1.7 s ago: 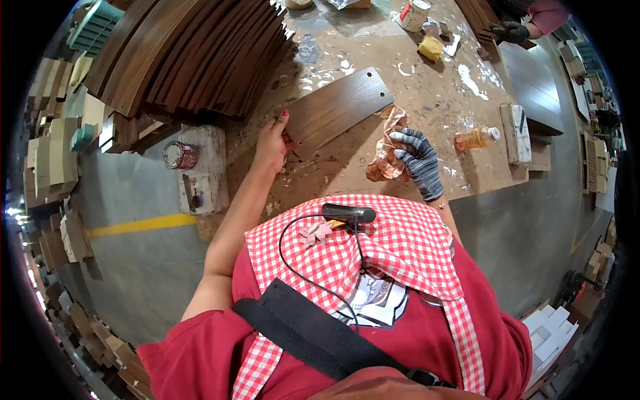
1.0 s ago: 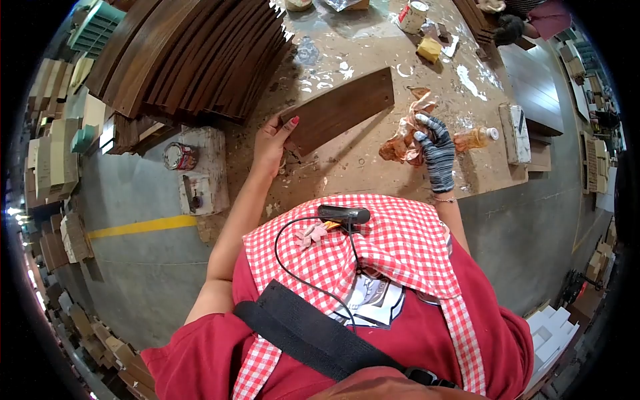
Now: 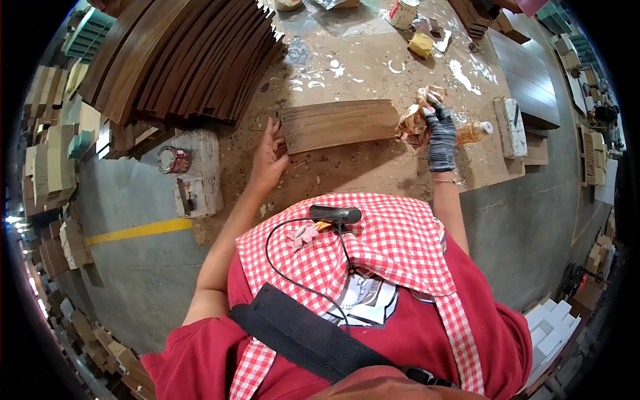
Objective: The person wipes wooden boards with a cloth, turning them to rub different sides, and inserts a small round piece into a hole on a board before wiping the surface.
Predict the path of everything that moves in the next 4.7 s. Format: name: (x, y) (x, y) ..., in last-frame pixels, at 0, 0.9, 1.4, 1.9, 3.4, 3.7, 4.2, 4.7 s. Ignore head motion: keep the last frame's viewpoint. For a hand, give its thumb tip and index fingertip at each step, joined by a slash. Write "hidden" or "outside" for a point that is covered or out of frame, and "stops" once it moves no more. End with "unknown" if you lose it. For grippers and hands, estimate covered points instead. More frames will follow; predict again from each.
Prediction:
stained crumpled cloth: (418, 120) (320, 145) (356, 147) (345, 151) (360, 154) stops
thin metal scraper blade: (183, 196) (183, 196) (183, 196) (183, 196) (189, 174) (180, 177) (192, 168) (295, 155)
left hand: (289, 155)/(269, 117) (290, 160)/(284, 129) (252, 162)/(254, 142) (183, 199)/(178, 199) (186, 187)/(184, 185) (180, 187)/(178, 191) (202, 177)/(199, 177) (286, 163)/(283, 159)
right hand: (426, 108)/(428, 97) (329, 149)/(322, 140) (366, 153)/(357, 143) (358, 159)/(349, 156) (368, 130)/(365, 116) (355, 128)/(349, 114) (310, 144)/(302, 134) (320, 150)/(304, 141)

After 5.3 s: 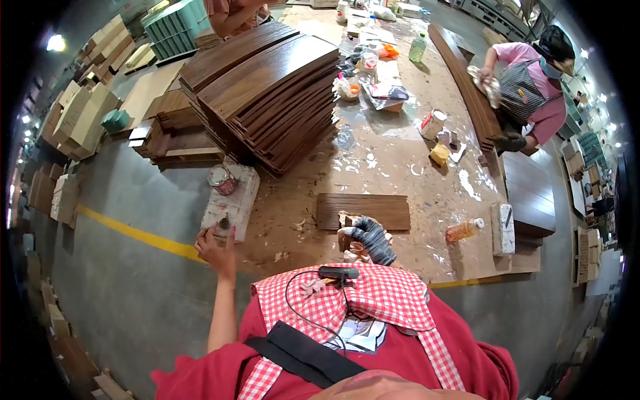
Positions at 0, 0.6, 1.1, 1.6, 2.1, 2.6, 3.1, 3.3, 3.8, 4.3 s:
thin metal scraper blade: hidden hidden (416, 220) (401, 204) stops
small round jar of brown filler: (223, 226) (316, 210) (397, 196) stops
left hand: (231, 230)/(216, 226) (309, 221)/(301, 210) (387, 211)/(385, 201) stops
right hand: (344, 233)/(352, 232) (379, 230)/(380, 225) (415, 226)/(414, 224) (402, 213)/(404, 210) stops

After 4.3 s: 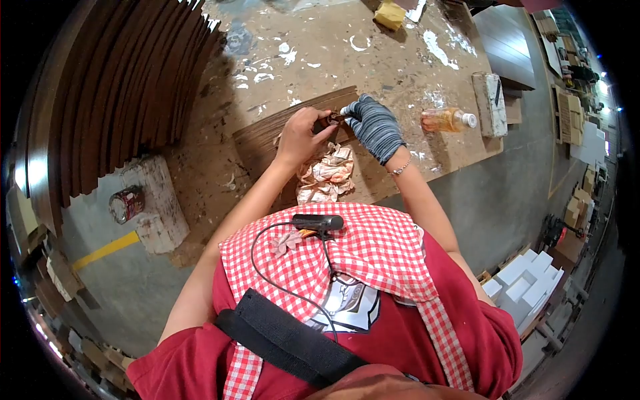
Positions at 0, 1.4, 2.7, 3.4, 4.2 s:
thin metal scraper blade: (338, 114) (387, 119) (375, 128) (362, 97) (359, 96)
right hand: (349, 119)/(347, 114) (392, 124)/(388, 117) (381, 139)/(380, 128) (370, 110)/(367, 99) (371, 112)/(363, 98)

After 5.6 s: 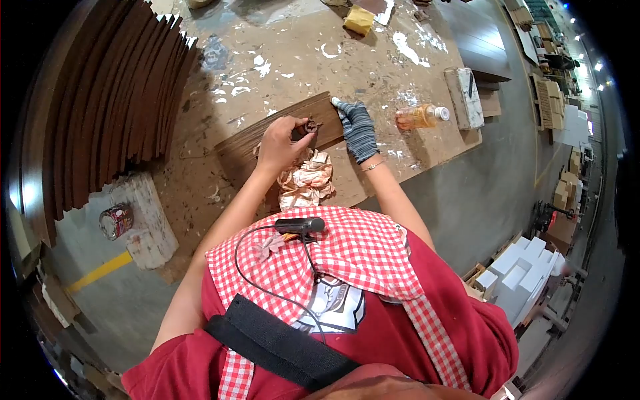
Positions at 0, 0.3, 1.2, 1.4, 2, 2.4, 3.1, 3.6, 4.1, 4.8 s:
thin metal scraper blade: (331, 99) (334, 100) (333, 100) (335, 100) (338, 97) (337, 99) (314, 123) (319, 127) (340, 107) (334, 100)
right hand: (343, 111)/(336, 102) (345, 113)/(338, 103) (346, 113)/(340, 103) (348, 110)/(343, 101) (346, 111)/(341, 101) (349, 110)/(344, 102) (333, 126)/(326, 121) (330, 128)/(323, 124) (351, 113)/(344, 107) (345, 111)/(339, 101)

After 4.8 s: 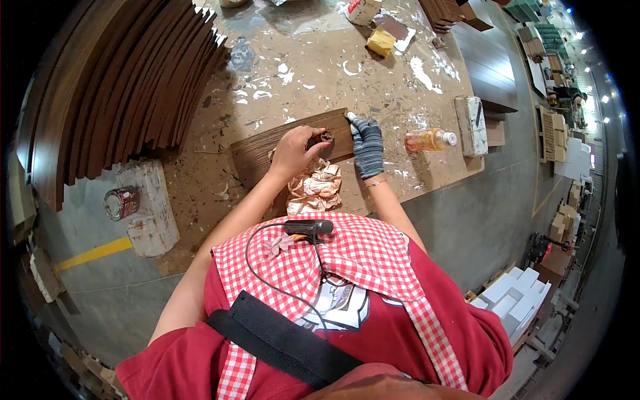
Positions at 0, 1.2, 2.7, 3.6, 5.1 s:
small round jar of brown filler: (326, 137) (325, 137) (326, 138) (327, 139) (257, 160)
left hand: (327, 144)/(321, 132) (327, 144)/(322, 132) (328, 144)/(322, 132) (328, 146)/(323, 133) (259, 165)/(249, 151)
right hand: (356, 126)/(351, 116) (362, 119)/(358, 114) (363, 119)/(358, 114) (364, 120)/(359, 115) (366, 117)/(363, 109)

